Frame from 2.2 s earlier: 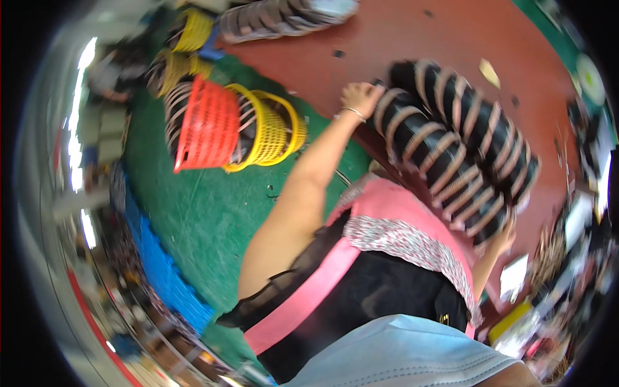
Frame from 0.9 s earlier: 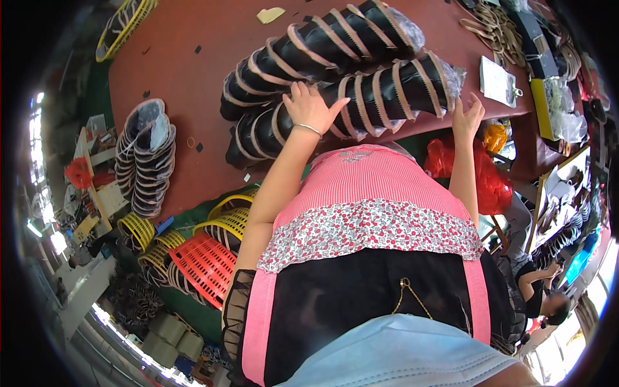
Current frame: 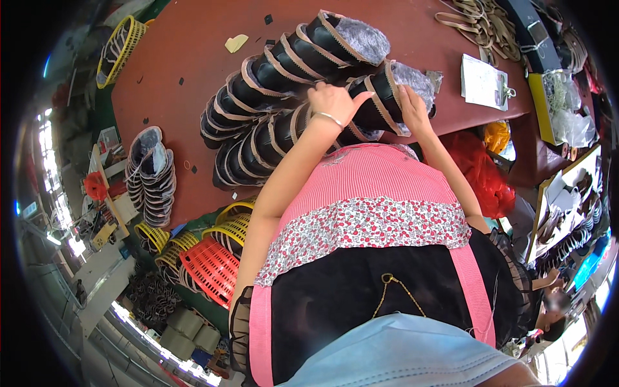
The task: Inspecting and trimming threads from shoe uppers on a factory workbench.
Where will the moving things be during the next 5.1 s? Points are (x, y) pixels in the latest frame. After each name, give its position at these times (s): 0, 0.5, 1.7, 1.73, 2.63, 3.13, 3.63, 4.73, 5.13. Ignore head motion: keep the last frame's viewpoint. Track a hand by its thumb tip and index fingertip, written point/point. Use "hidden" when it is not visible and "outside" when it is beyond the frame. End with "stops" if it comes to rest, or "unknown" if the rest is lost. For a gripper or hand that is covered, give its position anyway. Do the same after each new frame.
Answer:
stack of black shoe uppers: (324, 121) (309, 132) (327, 125) (329, 126) (319, 132) (324, 140) (317, 150) (313, 154) (298, 157)
stack of black shoe uppers: (288, 70) (288, 70) (288, 70) (290, 69) (281, 84) stops
left hand: (370, 97)/(335, 103) (348, 91)/(330, 78) (283, 58)/(259, 53) (282, 58)/(263, 45) (206, 153)/(198, 159) (227, 170)/(225, 171) (233, 183)/(225, 179) (243, 188)/(225, 187) (244, 188)/(227, 187)
right hand: (401, 90)/(400, 89) (406, 90)/(404, 91) (433, 117)/(436, 111) (434, 116)/(437, 110) (377, 116)/(379, 105) (391, 162)/(392, 155) (395, 171)/(398, 159) (427, 162)/(440, 151) (287, 152)/(299, 145)

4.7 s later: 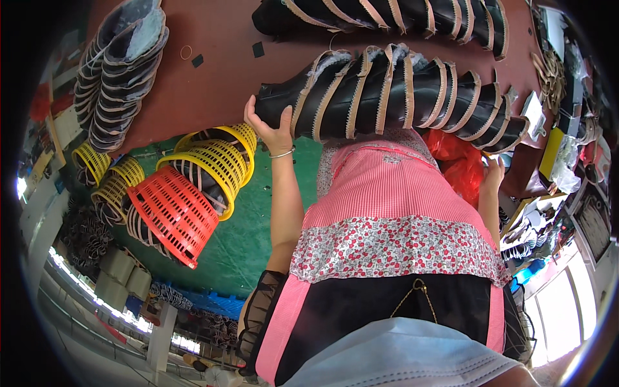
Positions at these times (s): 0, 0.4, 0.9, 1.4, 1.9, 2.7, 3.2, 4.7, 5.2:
stack of black shoe uppers: (387, 97) (392, 95) (404, 98) (401, 98) (492, 106) (391, 89) (395, 88) (398, 66) (426, 79)
stack of black shoe uppers: (387, 15) (387, 15) (387, 15) (387, 15) (387, 15) (421, 6) stops
single black fur-lined shoe upper: hidden hidden hidden (354, 61) (450, 29) (499, 31) (507, 39) hidden hidden
white tie string: hidden hidden hidden hidden hidden hidden hidden (431, 120) (456, 140)
left hand: (290, 107)/(254, 98) (290, 107)/(258, 99) (374, 113)/(360, 81) (374, 97)/(357, 93) (453, 55)/(447, 37) (373, 86)/(340, 80) (389, 72)/(345, 94) (318, 70)/(304, 57) (457, 111)/(461, 118)
right hand: (488, 155)/(496, 149) (401, 87)/(410, 85) (414, 113)/(420, 111) (419, 106)/(421, 103) (466, 126)/(475, 69) (498, 22)/(497, 17) (477, 126)/(480, 116) (429, 124)/(430, 116) (472, 146)/(459, 138)

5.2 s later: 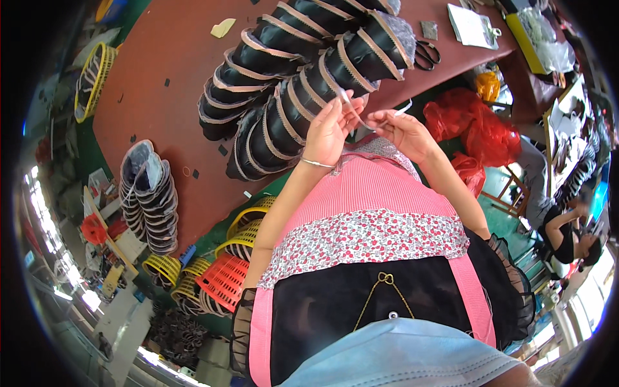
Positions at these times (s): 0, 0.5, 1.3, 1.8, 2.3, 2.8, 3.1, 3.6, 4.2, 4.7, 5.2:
stack of black shoe uppers: (314, 97) (314, 97) (325, 95) (325, 98) (331, 100) (337, 108) (339, 99) (359, 97) (342, 89) (333, 100) (330, 100)
white tie string: (366, 122) (377, 58) hidden hidden hidden hidden hidden hidden hidden hidden hidden
left hand: (335, 103)/(354, 101) (391, 82)/(403, 86) (336, 89)/(300, 108) (296, 92)/(286, 120) (325, 93)/(317, 108) (340, 101)/(334, 123) (334, 92)/(333, 91) (368, 85)/(370, 76) (336, 66)/(330, 78) (328, 108)/(311, 111) (335, 102)/(318, 98)
right hand: (391, 114)/(376, 116) (393, 77)/(382, 75) unknown

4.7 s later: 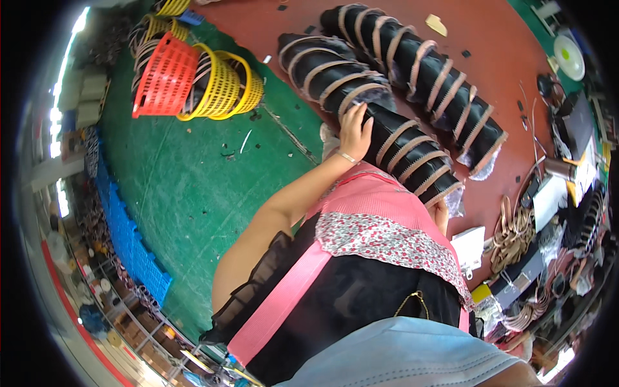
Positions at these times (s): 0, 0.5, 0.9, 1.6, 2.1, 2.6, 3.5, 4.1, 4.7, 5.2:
stack of black shoe uppers: (377, 126) (379, 121) (359, 99) (336, 85) (345, 98) (363, 101) (372, 124) (359, 106) (349, 121) (349, 121)
stack of black shoe uppers: (426, 75) (426, 75) (426, 75) (426, 75) (426, 75) (426, 75) (426, 75) (426, 75) (413, 79) (416, 89)
white tie string: hidden hidden hidden hidden hidden (242, 41) (242, 41) (226, 44) (252, 36) (273, 58)
left hand: (371, 121)/(365, 106) (378, 126)/(379, 111) (346, 83)/(346, 72) (295, 53)/(306, 61) (296, 62)/(302, 75) (216, 19)/(226, 26) (377, 123)/(360, 132) (276, 39)/(274, 43) (294, 13)/(294, 15) (334, 9)/(341, 21)
right hand: (439, 195)/(432, 184) (395, 128)/(397, 116) (371, 107)/(367, 107) (336, 71)/(328, 73) (351, 87)/(342, 86) (418, 143)/(431, 148) (423, 180)/(428, 175) (411, 149)/(414, 146) (436, 95)/(453, 75) (430, 84)/(435, 75)

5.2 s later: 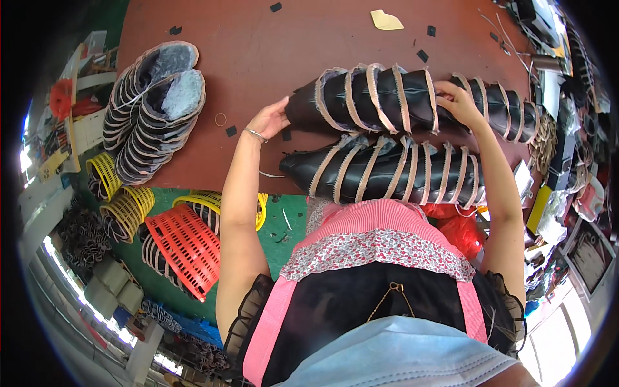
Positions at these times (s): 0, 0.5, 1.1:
stack of black shoe uppers: (411, 102) (407, 118) (394, 111)
white tie string: (269, 174) (270, 135) (271, 140)
left hand: (285, 97)/(299, 99) (319, 125)/(334, 111) (314, 117)/(329, 115)
right hand: (435, 105)/(431, 90) (367, 114)/(359, 109) (356, 117)/(345, 104)

